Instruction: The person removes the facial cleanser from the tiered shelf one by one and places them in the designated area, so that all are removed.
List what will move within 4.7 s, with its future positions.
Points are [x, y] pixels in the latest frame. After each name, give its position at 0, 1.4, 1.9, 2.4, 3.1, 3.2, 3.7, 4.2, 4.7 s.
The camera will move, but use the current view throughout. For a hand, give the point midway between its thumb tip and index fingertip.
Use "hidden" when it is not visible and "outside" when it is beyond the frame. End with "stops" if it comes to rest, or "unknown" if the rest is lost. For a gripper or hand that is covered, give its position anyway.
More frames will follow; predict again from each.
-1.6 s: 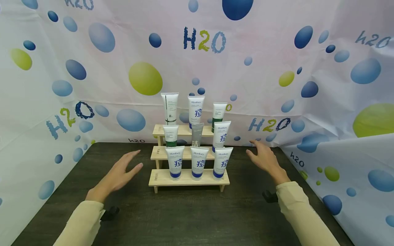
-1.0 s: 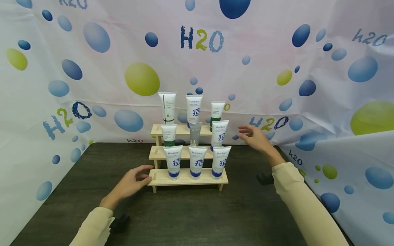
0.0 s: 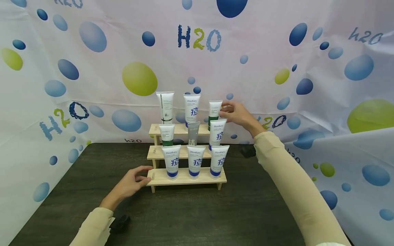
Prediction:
small white and green tube: [214, 113] [229, 113] [236, 121] [236, 128] [234, 138] [234, 139] [235, 147] [233, 153] [232, 158]
right hand: [219, 109] [232, 109] [239, 115] [239, 124] [236, 133] [236, 136] [236, 143] [236, 149] [235, 153]

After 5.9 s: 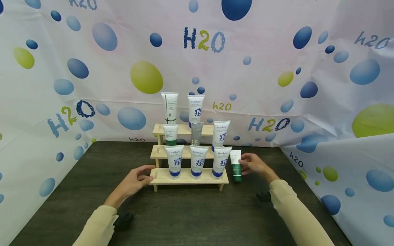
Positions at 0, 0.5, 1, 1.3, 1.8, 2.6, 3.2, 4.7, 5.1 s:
small white and green tube: [236, 165] [234, 167] [234, 168] [234, 169] [234, 170] stops
right hand: [238, 161] [236, 161] [237, 162] [237, 164] [237, 164] [234, 165] [233, 166] [237, 147] [237, 132]

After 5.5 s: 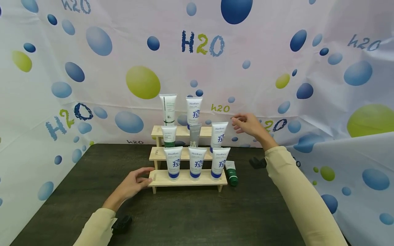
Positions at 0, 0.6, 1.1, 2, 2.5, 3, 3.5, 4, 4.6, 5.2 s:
white and blue tube: [194, 113] [194, 113] [194, 113] [194, 113] [196, 111] [207, 105] [223, 104] [235, 113] [241, 130] [243, 141]
right hand: [231, 119] [219, 110] [204, 107] [196, 106] [199, 105] [210, 95] [228, 95] [239, 104] [244, 120] [246, 132]

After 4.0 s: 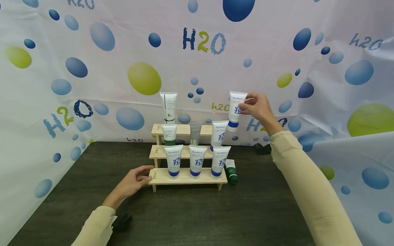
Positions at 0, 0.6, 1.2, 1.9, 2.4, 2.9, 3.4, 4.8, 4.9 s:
white and blue tube: [235, 111] [241, 128] [243, 138] [246, 150] [247, 159] [248, 164] [247, 165] [246, 170] [246, 169]
right hand: [240, 102] [244, 118] [246, 130] [249, 140] [249, 148] [249, 156] [250, 156] [249, 160] [249, 160]

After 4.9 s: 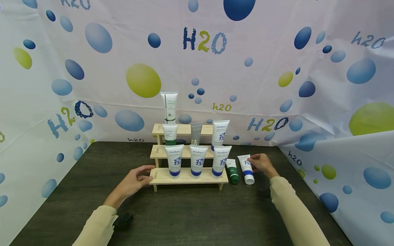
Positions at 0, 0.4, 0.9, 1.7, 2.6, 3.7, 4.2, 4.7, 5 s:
right hand: [250, 160] [250, 161] [249, 159] [248, 159] [246, 162] [247, 143] [237, 120] [222, 107] [215, 104]

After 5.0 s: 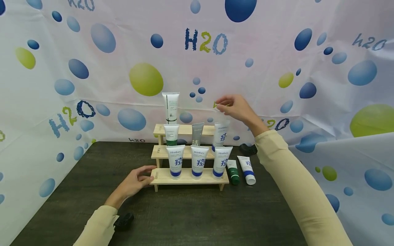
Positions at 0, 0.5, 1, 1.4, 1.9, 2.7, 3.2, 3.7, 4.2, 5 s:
large white tube with green stripe: [171, 110] [171, 110] [171, 110] [171, 110] [171, 110] [173, 110] [177, 105] [186, 99] [201, 96] [230, 97]
right hand: [217, 105] [204, 105] [187, 105] [180, 105] [175, 106] [173, 106] [177, 99] [186, 94] [203, 89] [231, 91]

